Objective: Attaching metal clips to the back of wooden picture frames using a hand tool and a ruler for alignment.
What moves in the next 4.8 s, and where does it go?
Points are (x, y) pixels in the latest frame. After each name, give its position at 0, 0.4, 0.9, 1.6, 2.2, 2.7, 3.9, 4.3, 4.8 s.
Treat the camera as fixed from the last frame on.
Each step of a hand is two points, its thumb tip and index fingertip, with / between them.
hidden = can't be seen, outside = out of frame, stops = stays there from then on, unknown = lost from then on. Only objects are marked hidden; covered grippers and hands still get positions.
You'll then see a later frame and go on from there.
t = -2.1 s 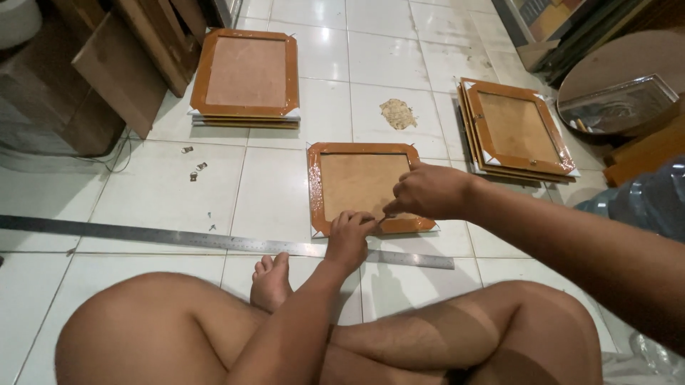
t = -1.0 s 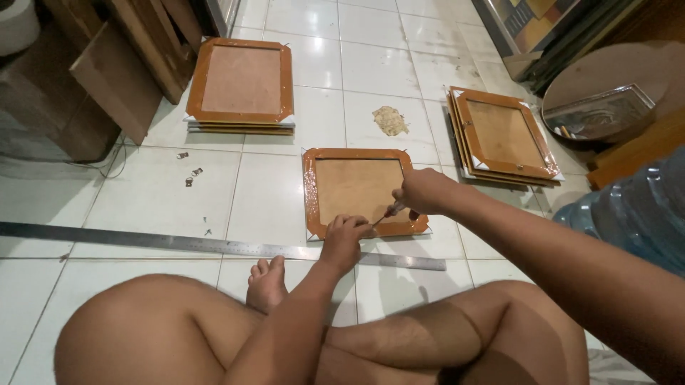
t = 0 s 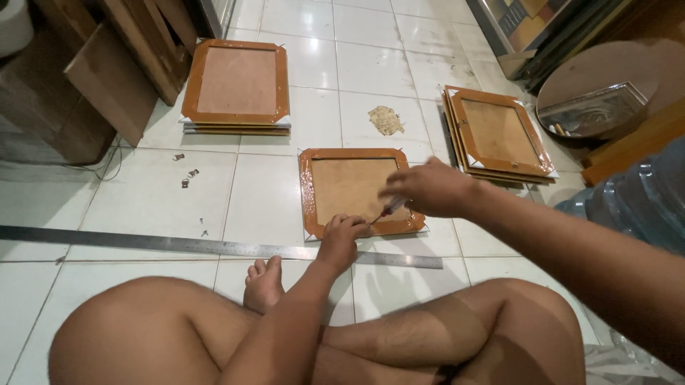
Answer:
right hand: (406, 202)/(380, 191) (388, 194)/(398, 200) (404, 208)/(383, 215) (410, 206)/(386, 213) (390, 210)/(386, 189) (388, 196)/(389, 200) (413, 204)/(386, 211) (377, 194)/(382, 202) (395, 212)/(386, 215)

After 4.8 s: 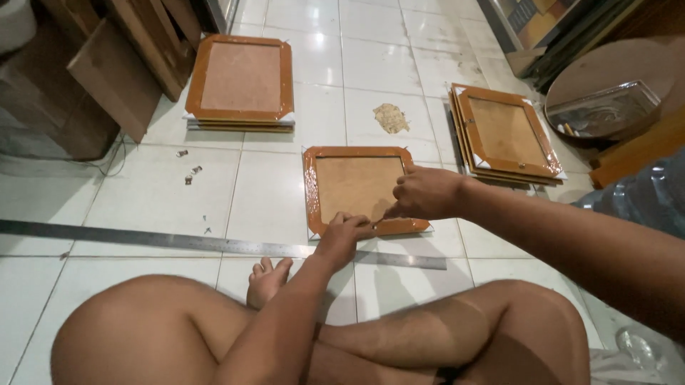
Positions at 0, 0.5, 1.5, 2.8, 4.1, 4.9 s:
screwdriver with clear and red handle: (390, 213) (395, 208) (392, 209) (399, 213) (407, 212) (409, 205)
left hand: (357, 237)/(376, 223) (353, 238)/(375, 238) stops
right hand: (402, 212)/(392, 215) (394, 192)/(397, 200) (393, 207)/(389, 201) (416, 211)/(398, 209) (409, 199)/(426, 201) (417, 199)/(421, 179)

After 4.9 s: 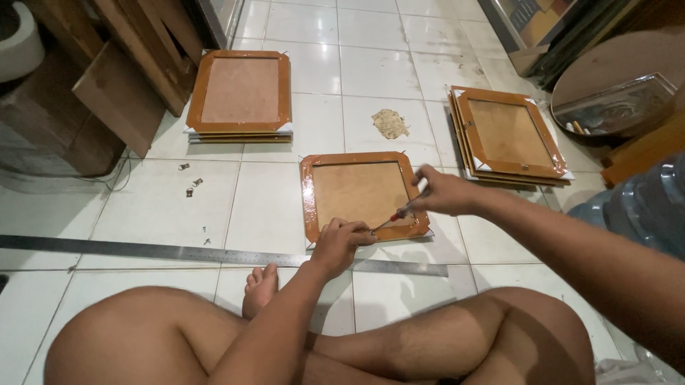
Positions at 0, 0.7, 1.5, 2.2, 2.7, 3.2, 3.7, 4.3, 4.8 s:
right hand: (409, 206)/(414, 185) (402, 192)/(418, 198) (398, 204)/(414, 189) (413, 196)/(419, 215) (424, 218)/(400, 216) (404, 199)/(416, 195) (404, 202)/(406, 213) (429, 215)/(405, 221) (414, 213)/(410, 187)

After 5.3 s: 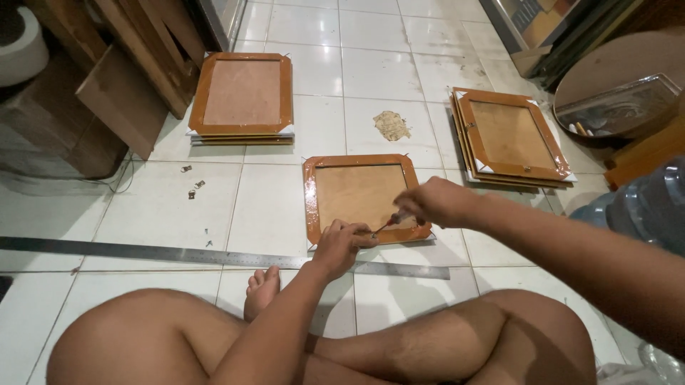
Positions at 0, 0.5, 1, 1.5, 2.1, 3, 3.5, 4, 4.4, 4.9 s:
right hand: (401, 206)/(398, 206) (430, 212)/(398, 220) (406, 198)/(412, 213) (409, 221)/(399, 220) (427, 211)/(402, 217) (424, 217)/(399, 223) (405, 197)/(424, 197) (405, 211)/(401, 205) (418, 218)/(412, 191) (403, 210)/(398, 208)

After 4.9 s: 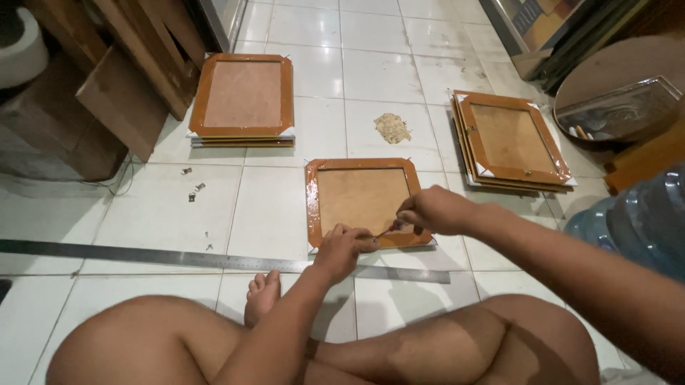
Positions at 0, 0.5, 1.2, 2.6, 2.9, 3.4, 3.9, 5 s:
left hand: (359, 250)/(377, 251) (360, 274)/(377, 248) (366, 287)/(378, 249) (371, 289)/(377, 249) (371, 290)/(377, 249) (371, 286)/(377, 249) stops
right hand: (401, 217)/(396, 214) (405, 228)/(412, 222) (412, 209)/(410, 218) (408, 213)/(408, 220) (413, 231)/(422, 215) (405, 205)/(403, 211) (431, 227)/(405, 229) (417, 220)/(410, 217)

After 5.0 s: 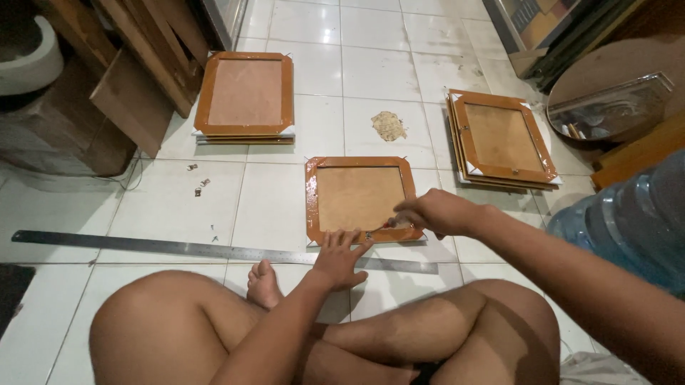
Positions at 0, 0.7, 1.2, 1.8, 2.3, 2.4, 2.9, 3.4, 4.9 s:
right hand: (407, 217)/(401, 214) (415, 218)/(397, 221) (381, 207)/(404, 216) (395, 198)/(404, 213) (409, 227)/(389, 227) (404, 228)/(386, 228) (391, 209)/(408, 204) (396, 222)/(393, 220) (415, 218)/(394, 222)

